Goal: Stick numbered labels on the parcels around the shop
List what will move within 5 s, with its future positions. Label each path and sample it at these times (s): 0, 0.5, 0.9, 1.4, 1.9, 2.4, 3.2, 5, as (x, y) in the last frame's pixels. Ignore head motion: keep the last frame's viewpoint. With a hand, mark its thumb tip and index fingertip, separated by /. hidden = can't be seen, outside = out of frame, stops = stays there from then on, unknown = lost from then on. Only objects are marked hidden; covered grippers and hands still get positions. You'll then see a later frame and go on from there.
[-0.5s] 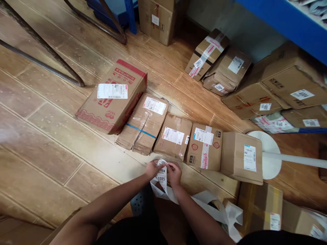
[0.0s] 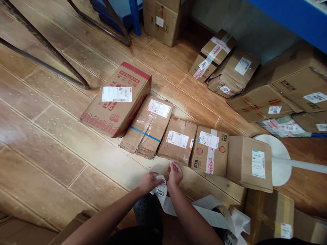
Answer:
strip of numbered labels: (160, 191) (151, 183) (139, 181) (136, 182) (124, 185) (126, 177) (120, 174) hidden
left hand: (164, 181)/(159, 184) (148, 173)/(151, 175) (136, 169)/(140, 174) (137, 171)/(136, 172) (125, 174)/(125, 173) (122, 168)/(122, 169) (116, 166)/(119, 161) unknown
right hand: (173, 161)/(173, 162) (151, 175)/(151, 173) (142, 171)/(144, 170) (139, 172)/(141, 171) (141, 157)/(143, 158) (133, 172)/(134, 169) (122, 163)/(123, 163) unknown

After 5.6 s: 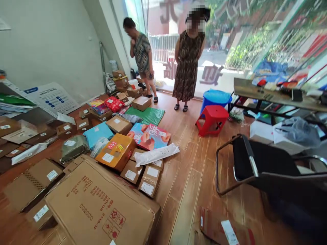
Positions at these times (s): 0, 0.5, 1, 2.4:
strip of numbered labels: hidden outside (263, 54) (225, 62)

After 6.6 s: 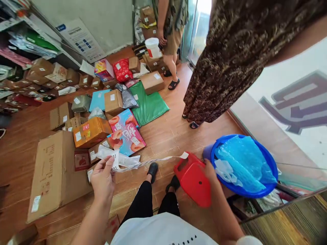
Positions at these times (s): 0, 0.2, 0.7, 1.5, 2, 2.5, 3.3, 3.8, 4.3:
strip of numbered labels: (117, 162) (77, 161) (47, 138) (105, 58) (125, 66) (148, 85) (152, 94) (152, 95) (147, 94)
left hand: (113, 158)/(109, 157) (70, 153)/(77, 150) (49, 129)/(59, 133) (104, 57)/(106, 61) (125, 63)/(126, 65) (148, 81)/(149, 82) (159, 87)/(158, 89) (154, 93)/(154, 94) (145, 91)/(146, 93)
right hand: (197, 163)/(201, 157) (137, 168)/(140, 152) (50, 125)/(56, 118) (101, 54)/(104, 57) (125, 63)/(127, 65) (149, 82)/(149, 83) (160, 84)/(160, 85) unknown

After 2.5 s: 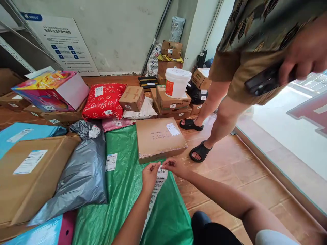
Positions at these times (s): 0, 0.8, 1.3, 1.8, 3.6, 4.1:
strip of numbered labels: (159, 182) (158, 193) (158, 197) (142, 211) (115, 197) (95, 185)
left hand: (161, 164)/(161, 165) (185, 175)/(181, 177) (166, 188)/(164, 192) (140, 191)/(140, 195) (116, 186)/(116, 189) (86, 177)/(93, 176)
right hand: (162, 168)/(163, 167) (187, 161)/(188, 164) unknown

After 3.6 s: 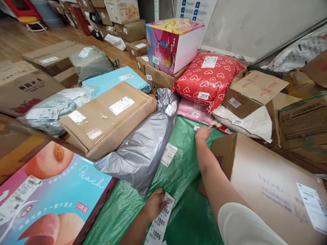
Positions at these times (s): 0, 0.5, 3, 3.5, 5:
strip of numbered labels: (160, 221) (159, 202) outside hidden outside
left hand: (167, 203)/(165, 205) (154, 176)/(158, 174) (127, 244)/outside outside (12, 214)/(17, 214)
right hand: (197, 128)/(200, 125) (157, 174)/(155, 167) (164, 132)/(161, 129) unknown

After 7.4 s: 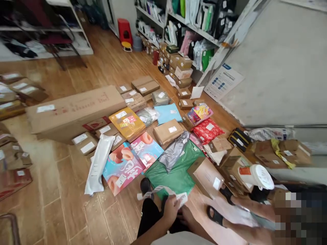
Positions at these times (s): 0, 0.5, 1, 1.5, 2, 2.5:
strip of numbered labels: (179, 201) (163, 212) (194, 154) (205, 133) (194, 82) (177, 87)
left hand: (178, 192)/(180, 195) (161, 209)/(164, 211) (194, 152)/(189, 161) (209, 126)/(203, 135) (196, 78)/(192, 84) (177, 86)/(176, 88)

